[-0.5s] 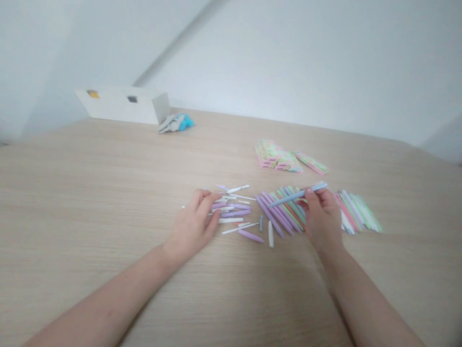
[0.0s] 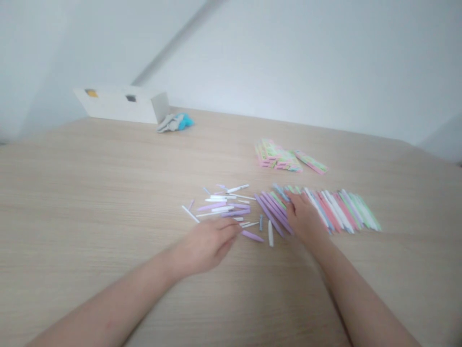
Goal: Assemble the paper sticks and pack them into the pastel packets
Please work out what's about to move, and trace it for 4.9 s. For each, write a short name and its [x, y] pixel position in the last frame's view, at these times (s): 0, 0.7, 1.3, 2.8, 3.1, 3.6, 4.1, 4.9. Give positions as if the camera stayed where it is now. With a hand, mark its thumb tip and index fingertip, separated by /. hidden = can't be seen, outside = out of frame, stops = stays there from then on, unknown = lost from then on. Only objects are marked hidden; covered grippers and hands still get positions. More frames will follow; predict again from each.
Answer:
purple pen barrel: [252, 236] [252, 236] [243, 232] [244, 255] [244, 255] [242, 292] [222, 252] [228, 232]
purple pen top section: hidden hidden hidden [226, 205] [227, 208] [221, 196] [215, 202] [219, 193]
left hand: [233, 240]/[246, 233] [235, 253]/[250, 241] [235, 244]/[242, 240] [223, 204]/[232, 201] [224, 206]/[230, 205] [213, 195]/[217, 193] [219, 201]/[221, 200] [220, 205]/[220, 205]
right hand: [290, 201]/[284, 192] [275, 214]/[274, 215] [261, 226]/[255, 219] [239, 212]/[233, 209] [239, 210]/[232, 206] [250, 294]/[245, 295] [234, 250]/[228, 254] [244, 208]/[241, 207]

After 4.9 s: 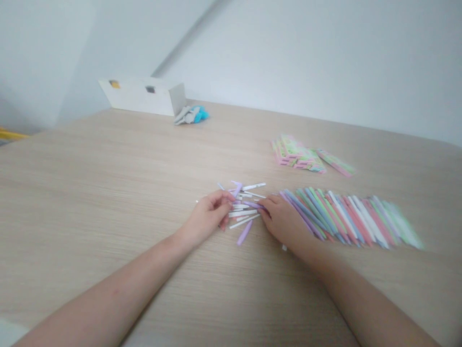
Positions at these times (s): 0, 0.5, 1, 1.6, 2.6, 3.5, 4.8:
purple pen top section: [236, 191] [240, 200] [250, 211] [249, 213] [230, 201] hidden hidden
purple pen barrel: [252, 204] [259, 197] hidden hidden hidden hidden hidden
left hand: [237, 204]/[236, 203] [237, 215]/[239, 215] [246, 234]/[249, 237] [247, 237]/[253, 234] [220, 209]/[224, 209] [227, 214]/[238, 207] [227, 204]/[237, 201]
right hand: [260, 208]/[256, 207] [259, 206]/[256, 205] [266, 200]/[259, 195] [259, 210]/[251, 204] [255, 218]/[246, 211] [260, 209]/[250, 199] [259, 209]/[254, 208]

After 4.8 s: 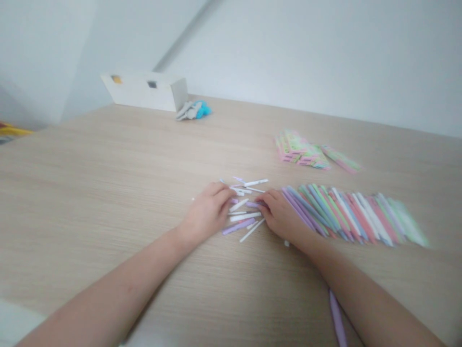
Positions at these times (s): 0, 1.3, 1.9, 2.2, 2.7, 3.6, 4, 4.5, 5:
purple pen barrel: [337, 318] hidden hidden hidden [249, 221] [246, 217] [244, 220] [245, 219] [239, 225]
left hand: [229, 200]/[239, 197] [271, 265]/[267, 266] [250, 230]/[254, 225] [251, 232]/[253, 229] [250, 222]/[250, 213] [248, 221]/[246, 202] [247, 222]/[243, 191] [248, 223]/[241, 199] [248, 222]/[243, 200]
right hand: [261, 205]/[256, 205] [268, 198]/[264, 191] [267, 214]/[264, 204] [269, 217]/[266, 209] [259, 202]/[256, 199] [264, 201]/[258, 199] [259, 204]/[251, 200] [258, 206]/[251, 204] [260, 187]/[254, 182]

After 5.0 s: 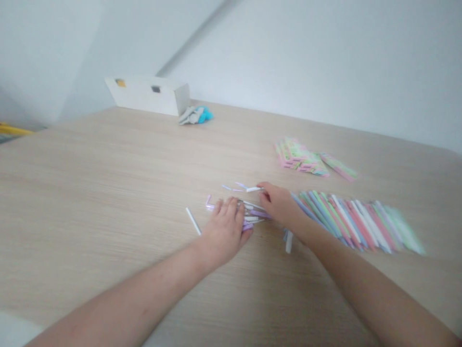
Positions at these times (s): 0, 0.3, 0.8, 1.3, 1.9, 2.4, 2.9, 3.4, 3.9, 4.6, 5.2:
white pen top section: [254, 189] [252, 189] [243, 197] [248, 198] [248, 198] [247, 199] [248, 191] [240, 200] [238, 201] [226, 195] [233, 194]
left hand: [251, 228]/[245, 206] [252, 229]/[245, 205] [252, 229]/[246, 205] [253, 232]/[247, 206] [255, 235]/[248, 205] [234, 198]/[240, 189] [228, 193]/[230, 181] [238, 196]/[239, 197] [236, 193]/[237, 195] [229, 188]/[231, 190] [234, 196]/[237, 199]
right hand: [262, 193]/[256, 188] [257, 191]/[256, 190] [248, 198]/[248, 198] [267, 192]/[262, 192] [264, 195]/[259, 194] [258, 200]/[256, 199] [258, 199]/[256, 199] [251, 213]/[243, 209] [250, 218]/[245, 208] [259, 207]/[255, 208] [261, 208]/[260, 211]

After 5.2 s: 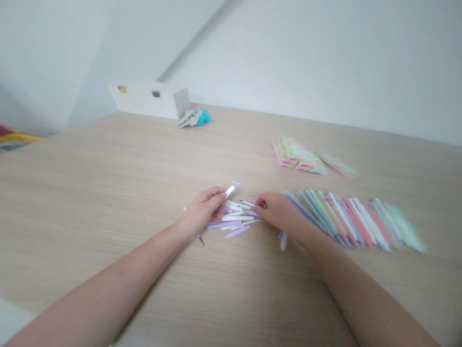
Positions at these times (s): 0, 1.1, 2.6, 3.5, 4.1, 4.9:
white pen top section: [228, 193] [237, 201] [231, 198] [234, 205] [227, 192] [226, 192]
thin white pen refill: [248, 203] [258, 189] [239, 192] [244, 202] [235, 187] [234, 187]
left hand: [229, 194]/[233, 198] [236, 204]/[242, 206] [235, 199]/[236, 198] [238, 209]/[243, 204] [230, 194]/[236, 190] [230, 193]/[234, 189]
right hand: [257, 206]/[257, 209] [256, 190]/[262, 183] [253, 210]/[250, 211] [253, 198]/[253, 199] [240, 213]/[234, 215] [249, 203]/[249, 203]

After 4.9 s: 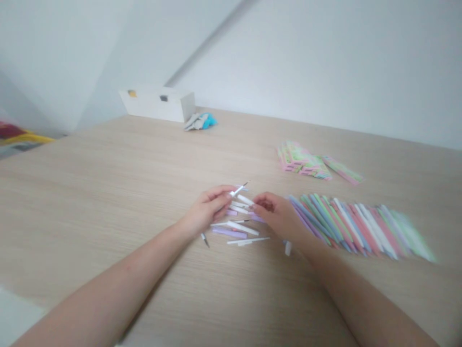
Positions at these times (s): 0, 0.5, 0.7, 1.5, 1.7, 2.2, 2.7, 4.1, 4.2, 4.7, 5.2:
white pen top section: [231, 195] [234, 201] [235, 204] [238, 207] [238, 208] [237, 209] [234, 214] stops
thin white pen refill: [239, 190] [243, 198] [245, 200] hidden hidden hidden hidden hidden hidden hidden hidden
white pen barrel: [246, 200] [268, 189] [268, 192] [257, 202] [256, 202] [256, 205] [252, 208] [252, 210] [252, 207] [251, 208] [255, 204]
left hand: [235, 195]/[239, 192] [238, 203]/[243, 200] [239, 204]/[244, 203] [242, 212]/[247, 209] stops
right hand: [253, 207]/[253, 206] [277, 190]/[274, 188] [276, 191]/[272, 189] [261, 204]/[259, 200] [260, 204]/[257, 201] [259, 204]/[258, 204] [258, 201]/[263, 213] [258, 198]/[265, 220] [261, 199]/[260, 214] [258, 205]/[260, 210] [258, 209]/[256, 199]

